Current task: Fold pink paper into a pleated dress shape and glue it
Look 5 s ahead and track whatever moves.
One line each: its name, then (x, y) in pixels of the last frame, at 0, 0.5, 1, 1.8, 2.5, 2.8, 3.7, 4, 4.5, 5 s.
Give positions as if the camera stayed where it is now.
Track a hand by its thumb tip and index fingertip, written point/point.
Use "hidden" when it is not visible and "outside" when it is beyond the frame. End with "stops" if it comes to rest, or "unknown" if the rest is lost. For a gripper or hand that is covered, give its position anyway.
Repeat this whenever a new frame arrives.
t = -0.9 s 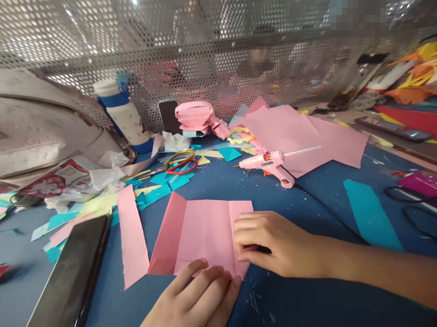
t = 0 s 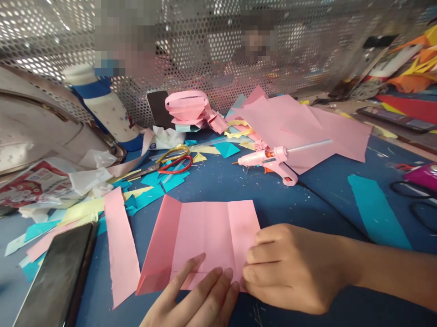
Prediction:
left hand: (219, 298)/(235, 284) (215, 298)/(239, 287) (217, 311)/(237, 296) (220, 297)/(240, 292) (224, 311)/(239, 295) (224, 309)/(240, 293) outside/(246, 303) outside/(246, 291) (227, 299)/(242, 284) (229, 310)/(242, 285)
right hand: (253, 286)/(263, 289) (244, 275)/(248, 278) (242, 270)/(249, 273) (237, 251)/(242, 256) (264, 294)/(247, 274) (281, 259)/(258, 249) (236, 245)/(243, 249) (238, 246)/(238, 256) (252, 257)/(239, 254) (269, 269)/(265, 265)

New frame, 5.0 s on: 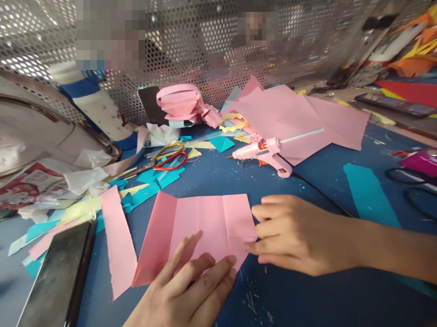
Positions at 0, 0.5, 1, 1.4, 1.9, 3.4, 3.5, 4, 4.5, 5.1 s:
creased pink paper sheet: (198, 234) (199, 241) (208, 242) outside outside (241, 289) (239, 287) (237, 277) (237, 282) (238, 281)
left hand: (221, 297)/(235, 274) (234, 307)/(253, 271) (230, 303)/(233, 295) unknown
right hand: (261, 258)/(257, 255) (265, 254)/(256, 247) (265, 251)/(267, 250) (228, 235)/(212, 201) (209, 240)/(211, 235) (204, 234)/(212, 240) (205, 235)/(213, 241) (211, 232)/(223, 237) (211, 235)/(225, 238) (216, 230)/(214, 235)

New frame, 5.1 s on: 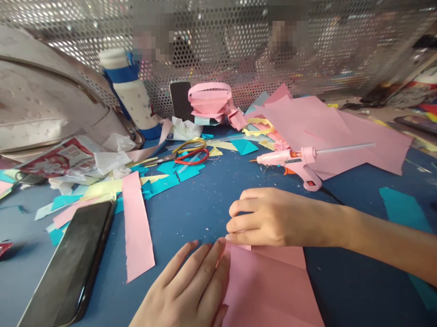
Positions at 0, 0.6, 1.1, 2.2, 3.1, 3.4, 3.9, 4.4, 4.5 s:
creased pink paper sheet: (265, 291) (266, 296) (267, 301) outside (262, 311) (263, 299) (260, 309) (217, 293) (206, 274)
left hand: (223, 290)/(230, 259) (223, 292)/(232, 262) (223, 297)/(234, 265) (245, 245)/(227, 268) (238, 233)/(217, 253) (236, 228)/(212, 249) (232, 233)/(209, 255) (187, 207)/(206, 202) (170, 196)/(193, 192)
right hand: (241, 232)/(236, 237) (256, 248)/(248, 246) (280, 236)/(288, 252) (245, 280)/(256, 260) (243, 239)/(237, 240) (245, 231)/(241, 240) (248, 239)/(239, 241) (248, 215)/(236, 213) (249, 202)/(238, 204)

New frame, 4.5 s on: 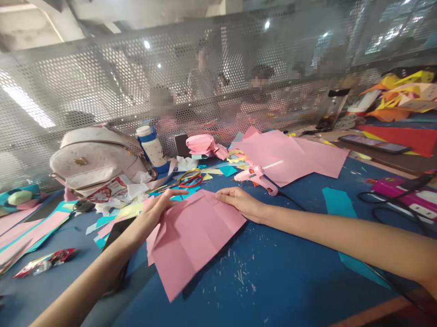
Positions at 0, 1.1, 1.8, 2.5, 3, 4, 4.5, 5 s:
creased pink paper sheet: (194, 236) (199, 237) (202, 258) (216, 282) (216, 274) (211, 237) (213, 243) (210, 240)
left hand: (175, 191)/(187, 195) (188, 210)/(181, 226) (195, 232)/(188, 245) (214, 242)/(191, 255) (210, 233)/(198, 250) (194, 212)/(182, 229) (196, 217)/(180, 232) (194, 215)/(177, 230)
right hand: (214, 196)/(214, 202) (211, 210)/(215, 215) (210, 217)/(230, 217) (205, 239)/(213, 239) (208, 227)/(217, 225) (213, 197)/(222, 201) (209, 210)/(222, 211) (211, 205)/(225, 208)

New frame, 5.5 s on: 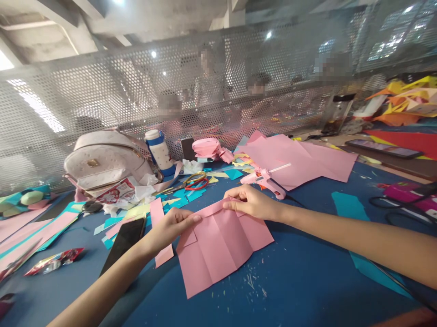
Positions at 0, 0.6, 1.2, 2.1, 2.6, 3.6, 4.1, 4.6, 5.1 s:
creased pink paper sheet: (220, 241) (218, 235) (210, 220) (200, 216) (202, 226) (201, 223) (227, 261) (237, 272) (239, 269)
left hand: (204, 216)/(184, 230) (201, 208)/(195, 223) (186, 195)/(191, 198) (170, 187)/(175, 194) (182, 198)/(182, 199) (178, 194)/(182, 194) (202, 213)/(201, 214) (209, 219)/(204, 208) (209, 222)/(207, 216)
right hand: (222, 207)/(232, 211) (222, 198)/(238, 203) (224, 209)/(221, 188) (226, 185)/(228, 188) (221, 198)/(224, 199) (222, 196)/(223, 200) (221, 210)/(217, 212) (218, 217)/(213, 219) (218, 222)/(212, 212)

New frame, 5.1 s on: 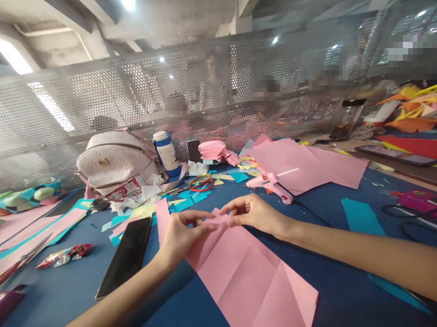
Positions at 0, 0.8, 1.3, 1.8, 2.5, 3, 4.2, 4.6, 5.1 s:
creased pink paper sheet: (246, 272) (247, 271) (240, 284) (239, 280) (235, 283) (236, 287) (249, 288) (259, 296) (259, 300)
left hand: (216, 224)/(213, 218) (214, 222)/(213, 219) (221, 225)/(222, 225) (219, 223)/(216, 231) (215, 227)/(218, 229) (216, 228)/(222, 230) (225, 237)/(219, 239) (230, 247)/(221, 253) (225, 255)/(217, 258)
right hand: (225, 224)/(218, 214) (227, 220)/(224, 220) (226, 225)/(227, 229) (223, 225)/(228, 227) (223, 230)/(223, 229) (223, 230)/(225, 231) (224, 236)/(225, 238) (228, 250)/(228, 250) (228, 256)/(228, 257)

